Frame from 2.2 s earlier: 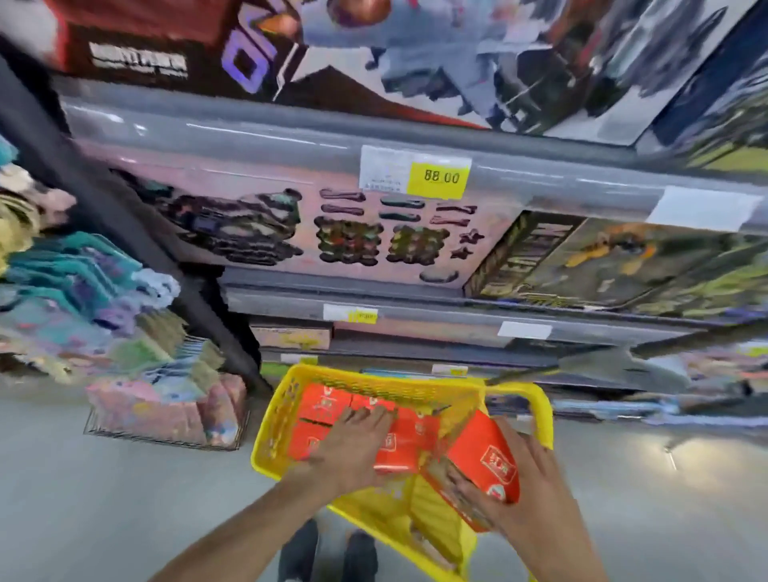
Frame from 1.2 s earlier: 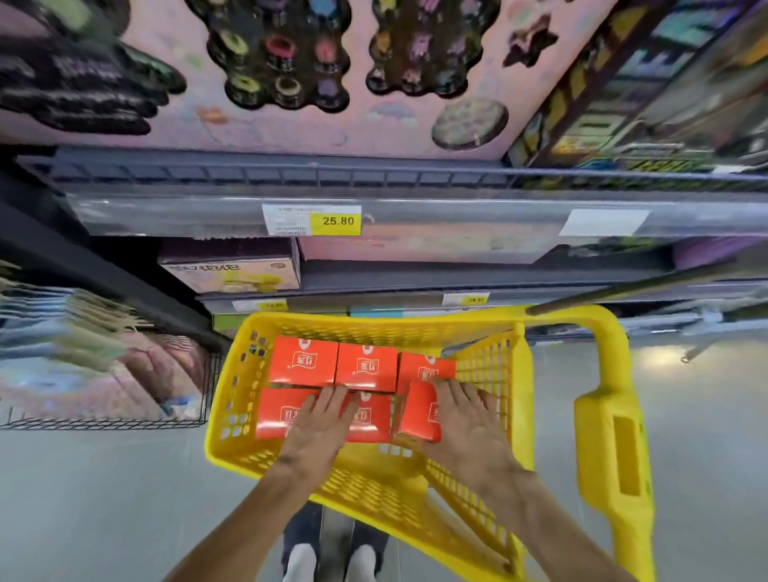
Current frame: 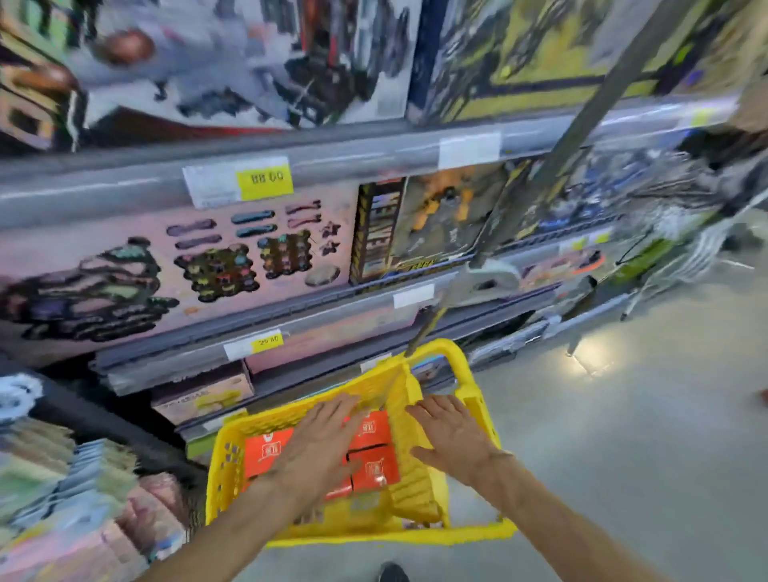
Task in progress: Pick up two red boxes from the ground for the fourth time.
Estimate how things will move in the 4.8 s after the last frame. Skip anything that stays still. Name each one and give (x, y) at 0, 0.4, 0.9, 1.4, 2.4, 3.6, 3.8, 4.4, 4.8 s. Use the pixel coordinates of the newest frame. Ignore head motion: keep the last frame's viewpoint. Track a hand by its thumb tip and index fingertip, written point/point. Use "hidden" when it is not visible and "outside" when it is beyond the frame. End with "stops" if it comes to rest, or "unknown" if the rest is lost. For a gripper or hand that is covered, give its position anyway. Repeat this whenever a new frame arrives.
left hand: (365, 458)/(373, 404) (676, 421)/(705, 346) outside outside outside outside outside outside outside
right hand: (410, 446)/(408, 401) (733, 427)/(752, 362) outside outside outside outside outside outside outside

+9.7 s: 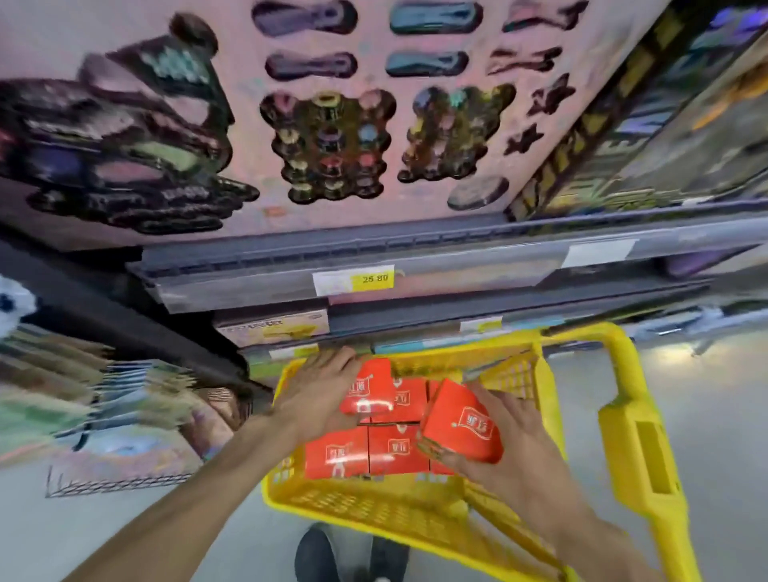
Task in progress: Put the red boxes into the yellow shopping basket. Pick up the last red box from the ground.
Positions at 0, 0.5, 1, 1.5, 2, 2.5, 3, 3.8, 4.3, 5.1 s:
red box: (367, 389) (351, 391) (353, 392) hidden hidden hidden hidden hidden hidden hidden
red box: (461, 427) (406, 389) (407, 386) (438, 391) stops
left hand: (365, 417)/(367, 354) (352, 417)/(355, 352) (358, 415)/(355, 348) (553, 522)/(562, 375) unknown
right hand: (440, 457)/(468, 382) (400, 416)/(401, 350) (398, 413)/(404, 346) (624, 529)/(623, 394) unknown

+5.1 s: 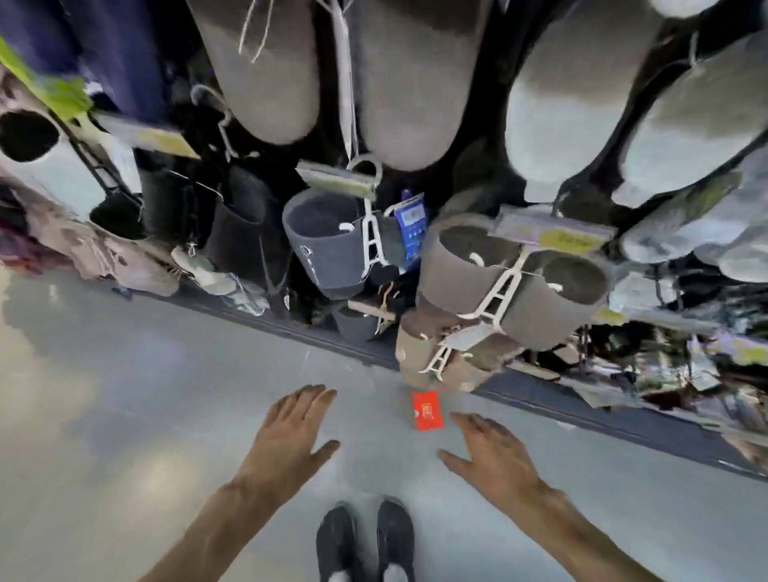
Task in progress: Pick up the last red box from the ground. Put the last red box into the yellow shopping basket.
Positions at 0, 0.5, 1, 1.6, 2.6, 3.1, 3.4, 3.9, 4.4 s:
red box: (427, 410) (425, 409) (429, 416) (530, 470) hidden hidden hidden hidden hidden
left hand: (341, 436)/(335, 385) (345, 429)/(343, 395) (341, 442)/(341, 415) (424, 487)/(446, 425) unknown
right hand: (438, 448)/(450, 413) (403, 419)/(436, 402) (409, 421)/(436, 413) (536, 509)/(582, 468) unknown

